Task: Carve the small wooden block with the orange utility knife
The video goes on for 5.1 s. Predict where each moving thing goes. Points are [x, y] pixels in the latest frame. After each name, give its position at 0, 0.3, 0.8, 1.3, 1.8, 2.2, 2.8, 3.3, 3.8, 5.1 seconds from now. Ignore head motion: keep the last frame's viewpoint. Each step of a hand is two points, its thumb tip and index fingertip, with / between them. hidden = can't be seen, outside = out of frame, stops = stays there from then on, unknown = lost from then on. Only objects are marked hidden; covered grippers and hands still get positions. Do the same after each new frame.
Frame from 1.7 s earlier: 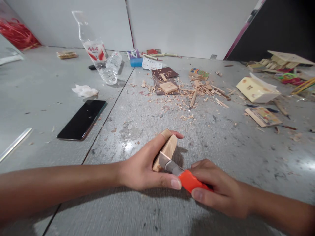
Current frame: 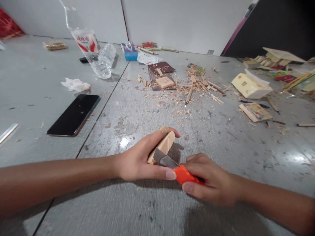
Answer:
small wooden block: [162, 147] [162, 147] [163, 147] [164, 147] [168, 147] [165, 147] [163, 146] [165, 146] [164, 151] [165, 154]
left hand: [180, 181]/[180, 138] [180, 180]/[179, 140] [179, 178]/[180, 138] [182, 180]/[181, 139] [188, 143]/[180, 139] [182, 180]/[180, 139] [180, 183]/[184, 130] [181, 185]/[183, 133] [182, 192]/[185, 139] [174, 190]/[187, 148]

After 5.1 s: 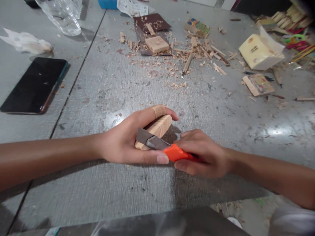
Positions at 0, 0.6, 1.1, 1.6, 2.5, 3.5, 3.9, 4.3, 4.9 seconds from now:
left hand: [165, 167]/[181, 123] [164, 168]/[183, 123] [165, 168]/[180, 125] [164, 170]/[178, 123] [178, 163]/[177, 123] [170, 181]/[179, 123] [170, 182]/[177, 122] [170, 180]/[178, 122] [168, 183]/[178, 126]

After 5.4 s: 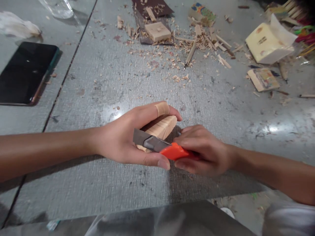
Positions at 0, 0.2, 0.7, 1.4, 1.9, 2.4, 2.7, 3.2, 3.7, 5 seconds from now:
left hand: [168, 174]/[179, 125] [170, 169]/[180, 126] [169, 173]/[180, 127] [170, 167]/[178, 125] [167, 174]/[180, 126] [172, 169]/[179, 126] [166, 177]/[178, 127] [167, 176]/[178, 127] [173, 166]/[177, 126] [172, 181]/[178, 125]

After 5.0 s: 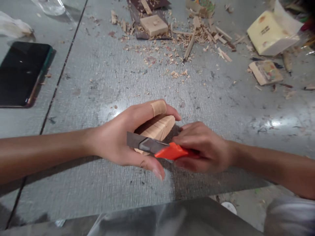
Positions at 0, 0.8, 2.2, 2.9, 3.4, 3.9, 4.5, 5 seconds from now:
small wooden block: [156, 132] [155, 133] [158, 139] [159, 143] stops
left hand: [171, 180]/[176, 122] [171, 168]/[179, 124] [167, 164]/[184, 135] [164, 158]/[180, 140] [164, 156]/[180, 139] [165, 149]/[180, 138] [182, 138]/[184, 129] unknown

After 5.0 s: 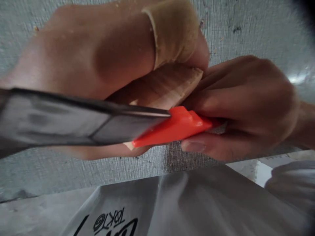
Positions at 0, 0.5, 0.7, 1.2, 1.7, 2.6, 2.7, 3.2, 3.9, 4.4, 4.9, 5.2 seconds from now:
orange utility knife: [167, 126] [166, 127] [168, 128] [166, 124] [167, 122] [168, 125] [168, 126] [168, 125] [168, 127] [162, 130] [159, 136] [158, 129]
right hand: [175, 140]/[199, 135] [177, 141]/[196, 136] [181, 148]/[181, 134] [174, 154]/[190, 134] unknown

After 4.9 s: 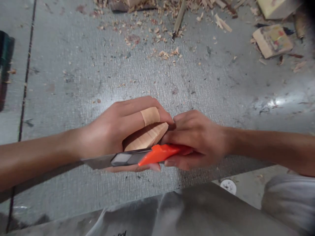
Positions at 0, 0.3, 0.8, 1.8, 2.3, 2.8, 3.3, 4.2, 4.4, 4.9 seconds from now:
small wooden block: [145, 140] [142, 132] [134, 125] [131, 118] [132, 118] [131, 118] [131, 116] [125, 106] [130, 111] [133, 117]
orange utility knife: [154, 155] [153, 150] [155, 139] [157, 135] [160, 138] [174, 107] [153, 136] [151, 124] [150, 117] [148, 121]
left hand: [163, 178]/[179, 129] [163, 192]/[170, 117] [167, 171]/[160, 107] [166, 165]/[156, 97] [163, 175]/[160, 99] [164, 163]/[161, 102] [162, 165]/[159, 94] [160, 161]/[156, 90] [164, 160]/[159, 93] [165, 163]/[163, 99]
right hand: [162, 163]/[169, 152] [161, 165]/[173, 154] [163, 162]/[172, 151] [165, 156]/[177, 148] [169, 158]/[168, 150] [186, 138]/[160, 125] [175, 151]/[165, 125] [174, 155]/[164, 142] [170, 137]/[154, 131] [173, 137]/[156, 131]

